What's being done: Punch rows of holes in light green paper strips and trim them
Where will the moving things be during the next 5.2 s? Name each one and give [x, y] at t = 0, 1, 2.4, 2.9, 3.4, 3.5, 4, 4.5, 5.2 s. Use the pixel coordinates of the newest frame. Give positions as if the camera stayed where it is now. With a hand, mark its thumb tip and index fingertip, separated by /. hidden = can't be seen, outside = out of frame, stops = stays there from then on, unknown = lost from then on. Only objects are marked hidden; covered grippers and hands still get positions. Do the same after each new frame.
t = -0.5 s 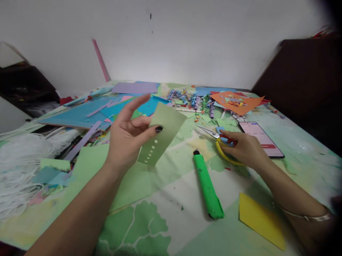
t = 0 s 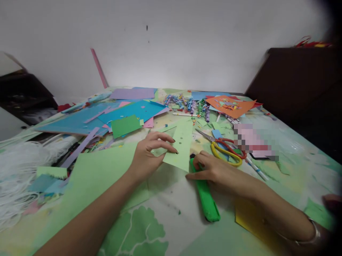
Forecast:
light green paper strip with punched holes: [181, 144] [189, 161] [185, 159] [185, 157] [185, 158] [185, 158] [185, 158] [184, 158] [174, 167]
green utility knife: [204, 188] [223, 144] [227, 151] [229, 157] [227, 159] [227, 159] [228, 163] [231, 162] [231, 163]
left hand: [172, 151]/[176, 154] [195, 199]/[194, 161] [194, 183]/[198, 167] [196, 189]/[201, 161] stops
right hand: [201, 174]/[187, 178] [216, 143]/[202, 141] [202, 167]/[199, 161] [203, 177]/[200, 178] [204, 179]/[199, 179] stops

